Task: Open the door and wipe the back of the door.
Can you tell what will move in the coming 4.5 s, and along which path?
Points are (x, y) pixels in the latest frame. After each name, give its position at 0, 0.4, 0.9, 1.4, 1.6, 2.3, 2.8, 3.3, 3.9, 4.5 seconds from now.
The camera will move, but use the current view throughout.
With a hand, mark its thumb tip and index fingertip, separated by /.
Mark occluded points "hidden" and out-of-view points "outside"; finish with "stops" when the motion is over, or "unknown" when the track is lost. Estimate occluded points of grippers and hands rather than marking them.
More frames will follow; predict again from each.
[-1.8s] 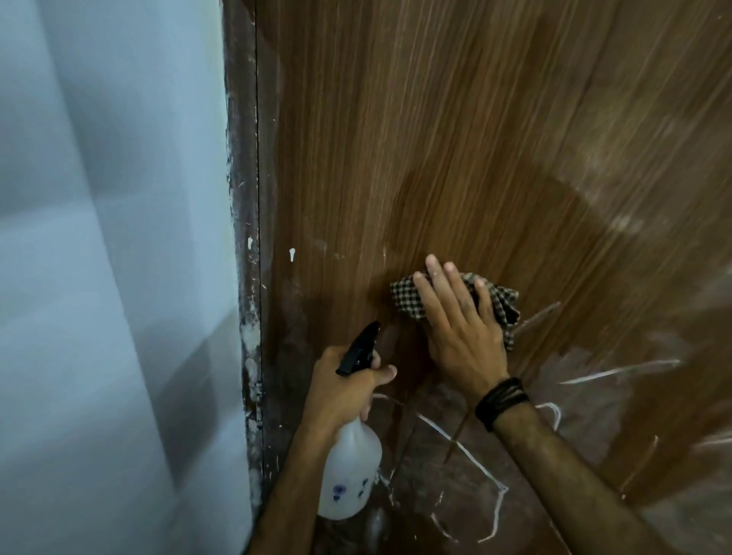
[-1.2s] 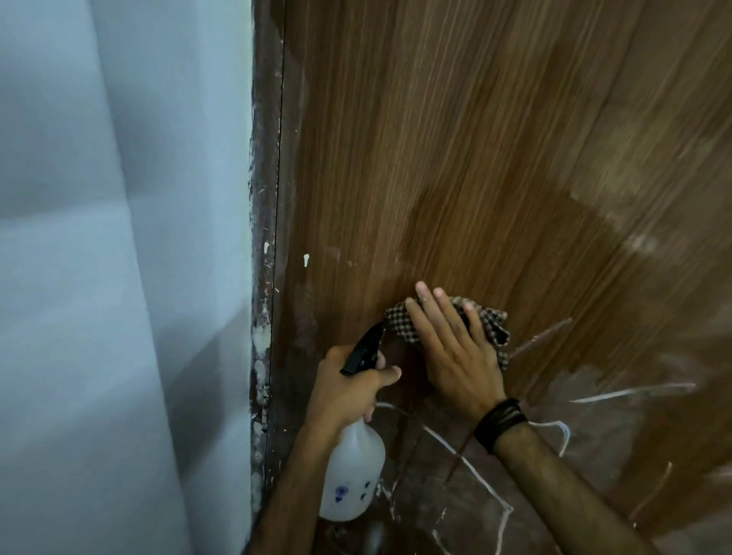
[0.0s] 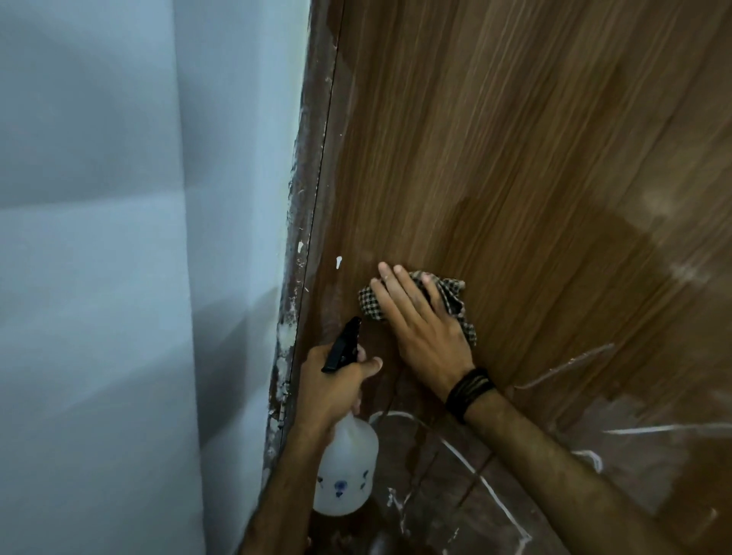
white spray bottle with black nozzle: (345, 436) (339, 429) (310, 422) (308, 423) (333, 432) (493, 519) (530, 552) (486, 522) (465, 520) (494, 528)
black and white checkered cloth: (419, 301) (446, 226) (396, 217) (421, 250) (504, 212) outside (712, 353) (653, 337) (644, 345) outside
left hand: (377, 360)/(366, 362) (366, 354)/(355, 356) (341, 347)/(331, 349) (345, 354)/(336, 356) (375, 366)/(363, 369) (551, 449)/(538, 449) (567, 462)/(551, 463) (533, 445)/(520, 441) (512, 446)/(499, 446) (552, 461)/(538, 459)
right hand: (404, 310)/(384, 273) (422, 233)/(419, 182) (371, 226)/(365, 180) (411, 260)/(396, 213) (486, 221)/(504, 164) (685, 341)/(723, 289) (667, 352)/(712, 311) (611, 332)/(649, 292) (614, 344)/(638, 306) (721, 339)/outside

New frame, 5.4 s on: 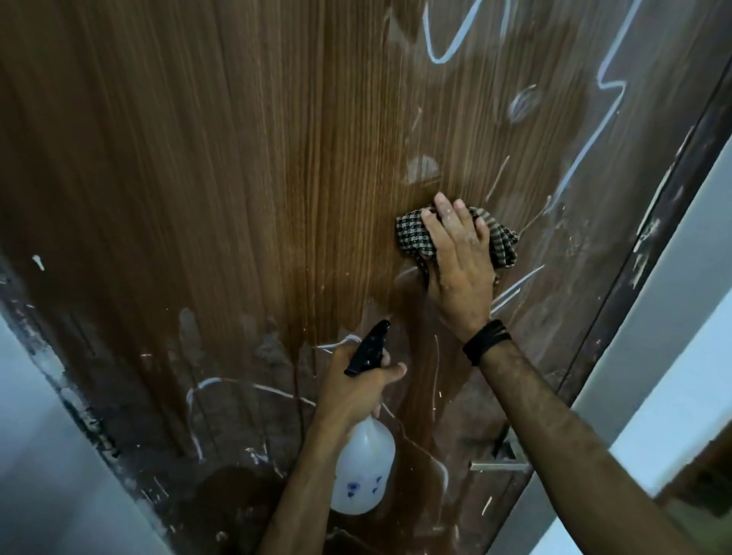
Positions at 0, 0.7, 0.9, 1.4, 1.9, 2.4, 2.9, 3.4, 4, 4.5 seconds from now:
white spray bottle with black nozzle: (366, 438) (344, 440) (336, 440) (313, 450) (343, 476) (448, 466) (511, 461) (492, 450) (484, 462) (467, 461)
black and white checkered cloth: (455, 237) (429, 231) (392, 280) (387, 247) (429, 245) (583, 279) (582, 281) (576, 243) (590, 254) (531, 301)
left hand: (401, 364)/(386, 363) (373, 361)/(358, 360) (367, 359)/(348, 357) (348, 369)/(332, 372) (383, 392)/(368, 397) (489, 390)/(474, 391) (522, 382)/(514, 386) (508, 371)/(499, 376) (508, 386)/(495, 388) (490, 386)/(479, 388)
right hand: (438, 245)/(436, 207) (407, 235)/(408, 198) (371, 291)/(360, 257) (366, 257)/(356, 218) (437, 258)/(443, 223) (592, 281)/(608, 259) (580, 287)/(597, 262) (560, 242)/(569, 213) (570, 253)/(592, 224) (509, 297)/(513, 275)

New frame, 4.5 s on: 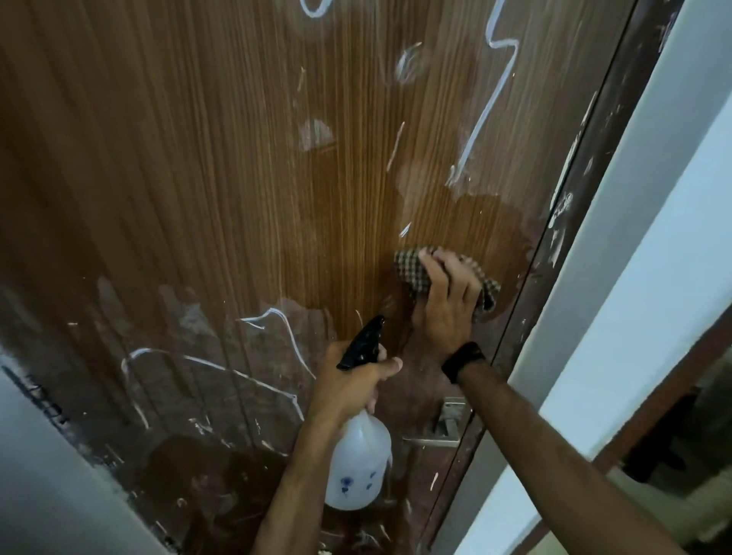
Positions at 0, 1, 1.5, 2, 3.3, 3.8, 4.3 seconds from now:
white spray bottle with black nozzle: (360, 433) (372, 424) (372, 381) (410, 329) (319, 304) (298, 298) (272, 297)
black and white checkered cloth: (446, 277) (434, 265) (485, 203) (526, 198) (442, 106) (406, 150) (357, 168)
left hand: (396, 360)/(382, 362) (405, 351)/(392, 353) (406, 307)/(393, 310) (452, 254)/(438, 259) (359, 218)/(341, 222) (329, 210)/(313, 215) (309, 204)/(290, 209)
right hand: (427, 273)/(427, 250) (412, 269)/(405, 247) (460, 208)/(474, 171) (503, 204)/(530, 163) (422, 110)/(413, 58) (389, 155)/(370, 106) (336, 182)/(315, 136)

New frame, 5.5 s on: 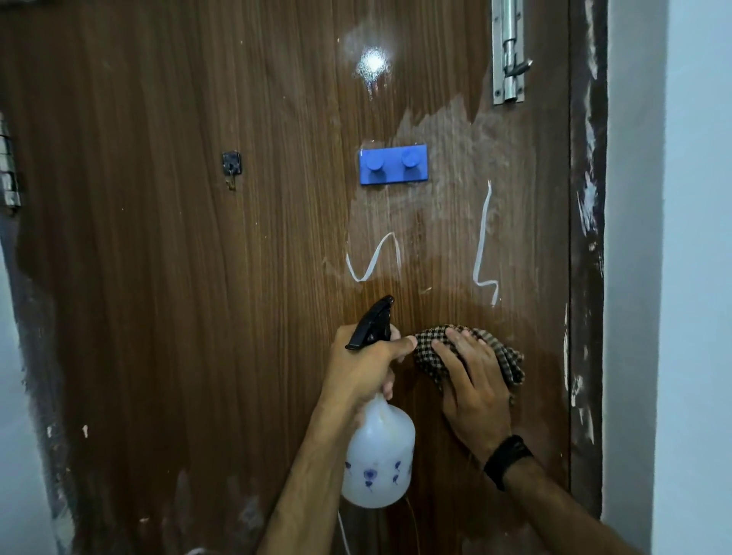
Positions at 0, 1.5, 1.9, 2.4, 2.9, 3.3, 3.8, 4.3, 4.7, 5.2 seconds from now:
white spray bottle with black nozzle: (377, 421) (326, 405) (316, 394) (313, 378) (337, 347) (341, 334) (360, 338) (411, 394) (447, 415) (444, 390)
black and white checkered cloth: (469, 355) (413, 306) (386, 238) (387, 238) (428, 302) (398, 214) (428, 239) (532, 325) (549, 327) (519, 310)
left hand: (409, 340)/(399, 347) (363, 324)/(348, 333) (350, 312)/(339, 316) (348, 297)/(339, 299) (377, 268)/(365, 275) (375, 250)/(366, 254) (391, 258)/(384, 263) (462, 322)/(453, 324) (493, 343)/(482, 349) (483, 312)/(475, 316)
right hand: (450, 365)/(441, 336) (397, 316)/(387, 285) (362, 251)/(357, 219) (356, 252)/(357, 215) (393, 314)/(403, 276) (362, 230)/(366, 189) (399, 256)/(400, 217) (507, 323)/(537, 307) (519, 322)/(547, 304) (481, 323)/(490, 287)

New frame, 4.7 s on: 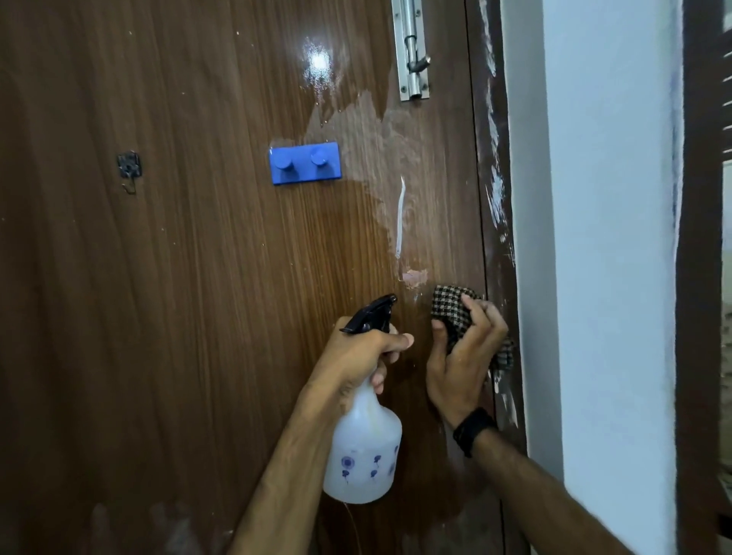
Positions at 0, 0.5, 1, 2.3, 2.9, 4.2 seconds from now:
white spray bottle with black nozzle: (365, 417) (360, 392) (347, 366) (336, 314) (321, 302) (267, 268)
black and white checkered cloth: (467, 319) (440, 305) (422, 264) (421, 233) (410, 157) (347, 110)
left hand: (410, 340)/(398, 347) (397, 309)/(389, 314) (387, 285)/(381, 290) (375, 236)/(371, 245) (363, 227)/(349, 231) (297, 183)/(298, 183)
right hand: (440, 317)/(465, 297) (406, 320)/(411, 284) (389, 280)/(385, 242) (384, 254)/(382, 216) (377, 170)/(383, 134) (323, 130)/(307, 115)

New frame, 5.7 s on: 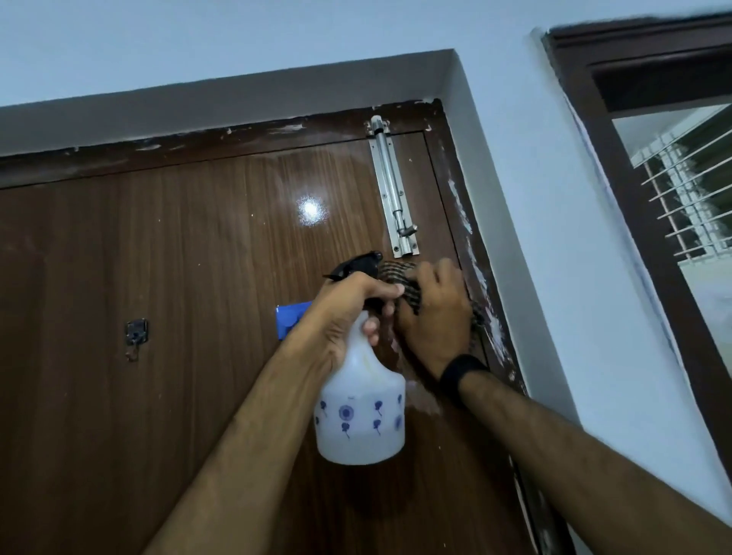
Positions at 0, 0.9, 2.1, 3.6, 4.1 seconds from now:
white spray bottle with black nozzle: (359, 375) (362, 357) (358, 261) (198, 279) (26, 333)
black and white checkered cloth: (421, 292) (448, 245) (421, 156) (268, 174) (146, 197)
left hand: (400, 291)/(397, 295) (410, 281)/(407, 283) (393, 195)/(394, 197) (233, 214)/(239, 213) (78, 255)/(86, 258)
right hand: (407, 293)/(413, 282) (431, 238)/(443, 233) (406, 159)/(409, 138) (267, 172)/(266, 155) (154, 192)/(143, 171)

